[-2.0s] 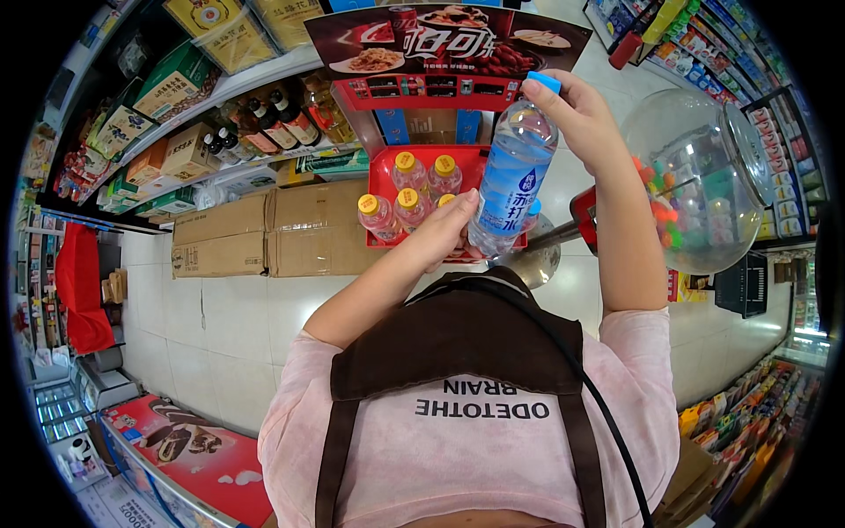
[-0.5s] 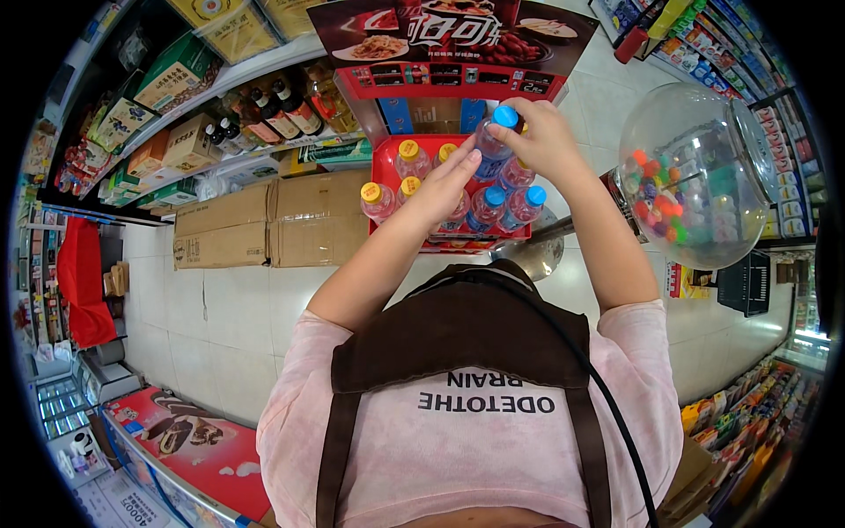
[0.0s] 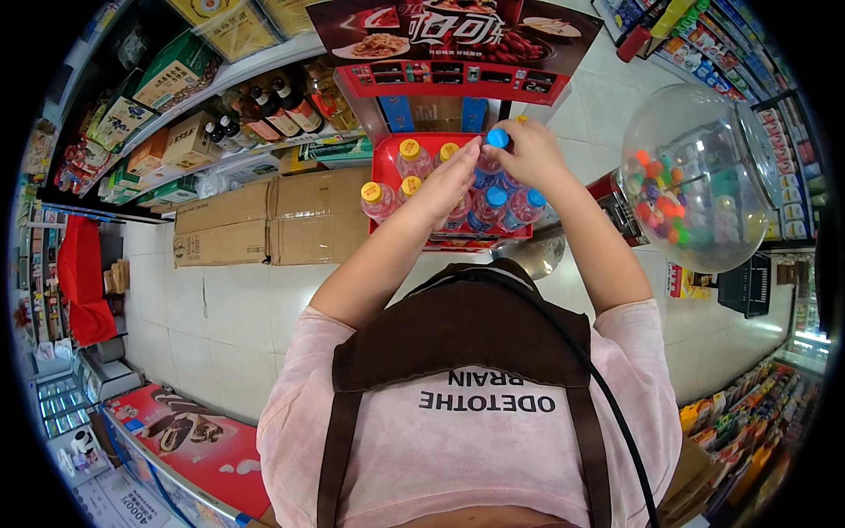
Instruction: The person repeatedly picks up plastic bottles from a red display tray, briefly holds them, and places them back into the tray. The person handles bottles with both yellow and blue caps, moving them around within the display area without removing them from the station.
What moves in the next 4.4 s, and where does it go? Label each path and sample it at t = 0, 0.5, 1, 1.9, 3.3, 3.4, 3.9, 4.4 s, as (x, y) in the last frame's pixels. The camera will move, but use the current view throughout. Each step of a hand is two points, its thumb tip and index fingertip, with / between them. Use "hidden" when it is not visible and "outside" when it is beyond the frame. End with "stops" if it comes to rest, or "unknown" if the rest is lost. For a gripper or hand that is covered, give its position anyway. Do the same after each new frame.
clear soda water bottle with blue cap: (524, 210) (524, 210) (524, 210) (555, 199) (570, 219) (570, 220) (563, 219) (547, 205)
left hand: (471, 143)/(476, 141) (467, 136)/(480, 146) (480, 178)/(494, 164) (533, 210)/(532, 172) (529, 218)/(548, 225) (529, 218)/(548, 229) (524, 206)/(539, 207) (519, 207)/(525, 194)
right hand: (489, 150)/(497, 134) (487, 162)/(493, 145) (530, 168)/(534, 147) (554, 203)/(566, 181) (589, 147)/(585, 152) (590, 148)/(585, 152) (567, 197)/(575, 182) (548, 201)/(555, 181)

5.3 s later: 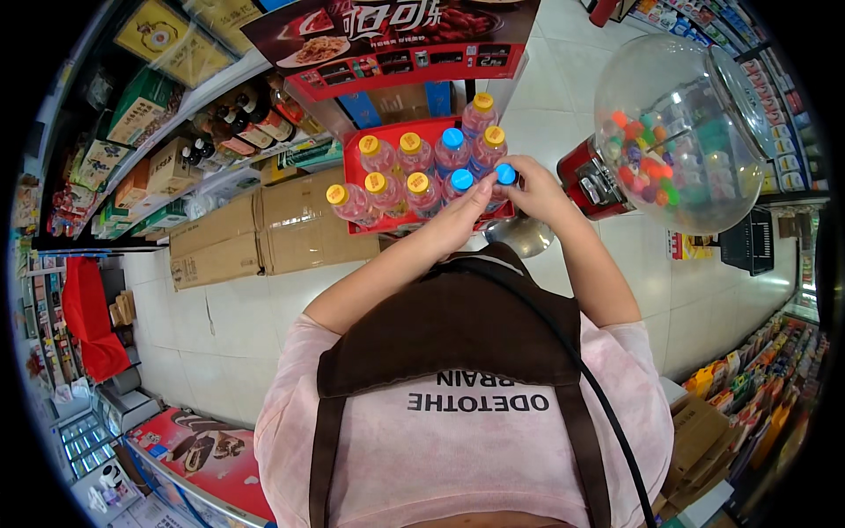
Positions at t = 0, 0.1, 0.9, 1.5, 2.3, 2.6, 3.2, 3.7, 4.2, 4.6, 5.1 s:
clear soda water bottle with yellow cap: (488, 149) (488, 149) (491, 149) (514, 128) (531, 160) (517, 172) (522, 166) (529, 116) (518, 117) (504, 133) (491, 145)
left hand: (482, 180)/(496, 178) (481, 179)/(494, 177) (468, 104)/(485, 121) (473, 103)/(497, 101) (481, 159)/(511, 172) (470, 174)/(502, 189) (469, 161)/(500, 170) (473, 128)/(488, 119) (479, 110)/(489, 101) (471, 103)/(487, 103) (478, 109)/(493, 117)
right hand: (500, 188)/(500, 166) (499, 188)/(499, 165) (487, 148)/(486, 130) (518, 108)/(520, 86) (543, 67)/(534, 63) (517, 88)/(518, 88) (525, 93)/(522, 83) (531, 78)/(543, 51) (507, 88)/(523, 62) (498, 109)/(506, 87) (487, 138)/(490, 115)

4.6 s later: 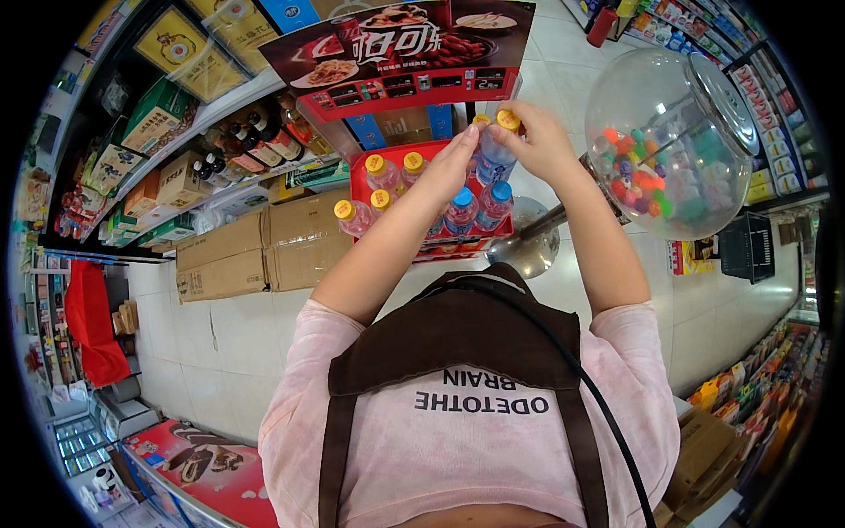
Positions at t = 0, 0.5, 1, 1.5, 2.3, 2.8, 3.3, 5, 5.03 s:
clear soda water bottle with yellow cap: (498, 149) (488, 163) stops
clear soda water bottle with yellow cap: (478, 128) (478, 128) (478, 128) (475, 130) (470, 62) (424, 138) (374, 172) (469, 81) (469, 83)
left hand: (470, 124)/(485, 124) (476, 129)/(491, 137) (482, 130)/(492, 139) (469, 128)/(464, 121) (479, 112)/(474, 61) (462, 160)/(504, 173) (460, 184)/(504, 195) (458, 91)/(468, 79) (459, 90)/(468, 79)
right hand: (494, 129)/(502, 108) (485, 158)/(488, 136) (487, 162)/(489, 141) (475, 136)/(483, 119) (481, 77)/(494, 50) (512, 58)/(500, 58) (496, 72)/(488, 89) (476, 86)/(481, 60) (475, 87)/(480, 62)

